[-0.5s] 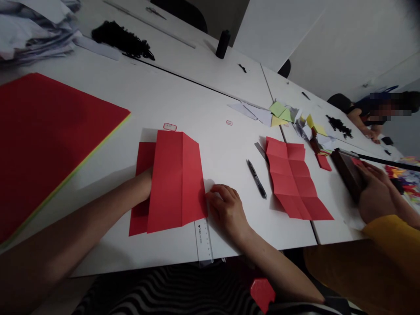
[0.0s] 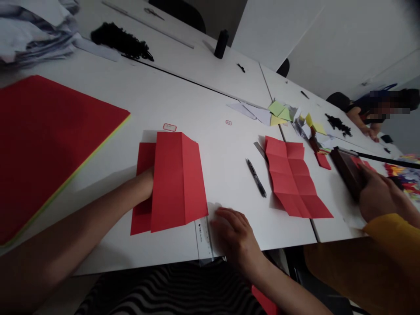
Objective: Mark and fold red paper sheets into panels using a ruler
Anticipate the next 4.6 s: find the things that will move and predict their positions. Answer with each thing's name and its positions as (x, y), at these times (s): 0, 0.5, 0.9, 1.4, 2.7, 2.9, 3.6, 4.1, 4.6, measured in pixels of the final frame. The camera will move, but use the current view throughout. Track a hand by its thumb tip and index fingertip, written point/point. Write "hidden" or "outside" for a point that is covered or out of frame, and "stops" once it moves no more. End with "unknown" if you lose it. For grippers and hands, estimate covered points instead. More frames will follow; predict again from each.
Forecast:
creased red paper sheet: (178, 187) (183, 190) (201, 183) (200, 180) stops
clear plastic ruler: hidden (201, 241) (197, 203) (166, 199) (175, 201) stops
right hand: (223, 229)/(212, 220) (204, 218)/(197, 198) (247, 195)/(260, 177) (247, 173)/(244, 164) (242, 158)/(237, 155) stops

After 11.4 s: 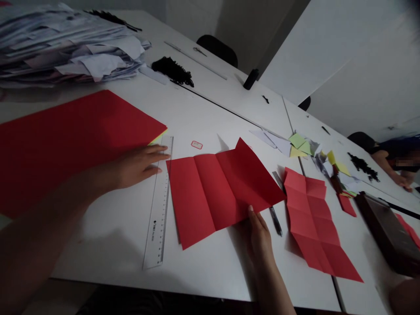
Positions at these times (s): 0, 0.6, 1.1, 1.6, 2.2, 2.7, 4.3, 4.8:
creased red paper sheet: (222, 190) (219, 189) (218, 179) (247, 209) (199, 236) (183, 247) (216, 253) (215, 256)
clear plastic ruler: (159, 199) (158, 202) (121, 213) (125, 203) stops
left hand: (159, 167)/(169, 156) (177, 171)/(187, 153) (175, 165)/(185, 143) unknown
right hand: (251, 206)/(243, 203) (266, 197)/(263, 192) (270, 182)/(264, 182) (296, 223)/(289, 204) outside/(179, 312) (232, 217)/(225, 213) (252, 209)/(251, 214) (253, 207)/(248, 209)

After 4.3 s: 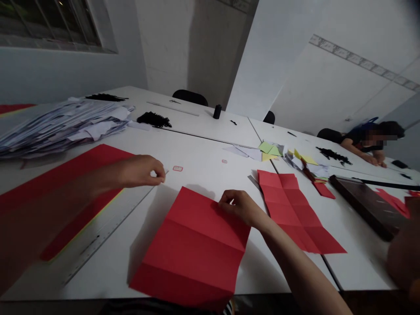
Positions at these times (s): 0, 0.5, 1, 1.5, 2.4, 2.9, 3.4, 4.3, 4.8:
creased red paper sheet: (196, 248) (194, 248) (190, 245) (178, 242) (190, 249) (199, 226) (184, 227) (215, 197) (200, 197)
clear plastic ruler: (115, 220) (115, 220) (115, 220) (115, 220) (115, 220) (115, 220) (115, 220) (115, 220) (131, 215)
right hand: (221, 206)/(221, 210) (221, 204)/(218, 207) (226, 206)/(228, 207) (248, 207)/(248, 209) (224, 206)/(222, 209) (233, 197)/(232, 200) (216, 255)/(211, 218) (232, 194)/(229, 193) (222, 201)/(224, 190)

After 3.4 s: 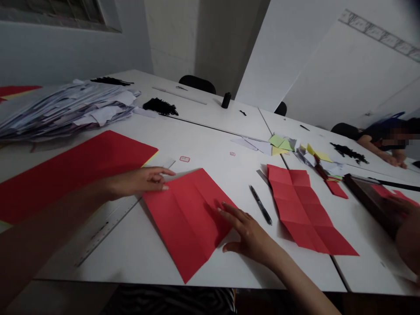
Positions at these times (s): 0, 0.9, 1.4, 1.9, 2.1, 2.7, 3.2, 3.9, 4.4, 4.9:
creased red paper sheet: (190, 219) (222, 190) (207, 189) (196, 200) (195, 202) (195, 205) (197, 205) (197, 204) stops
clear plastic ruler: (123, 208) (123, 208) (136, 204) (144, 183) (192, 189) (203, 195) (206, 202) (206, 198) stops
left hand: (171, 186)/(177, 176) (163, 172)/(160, 161) (145, 196)/(152, 176) (154, 170)/(154, 153) (196, 175)/(196, 167) (204, 186)/(206, 174) (206, 199)/(207, 182) stops
right hand: (222, 247)/(218, 211) (241, 189)/(237, 187) (229, 194)/(232, 183) (211, 242)/(205, 204) (211, 242)/(204, 206) (214, 240)/(208, 209) (216, 208)/(212, 195) (218, 206)/(218, 190) stops

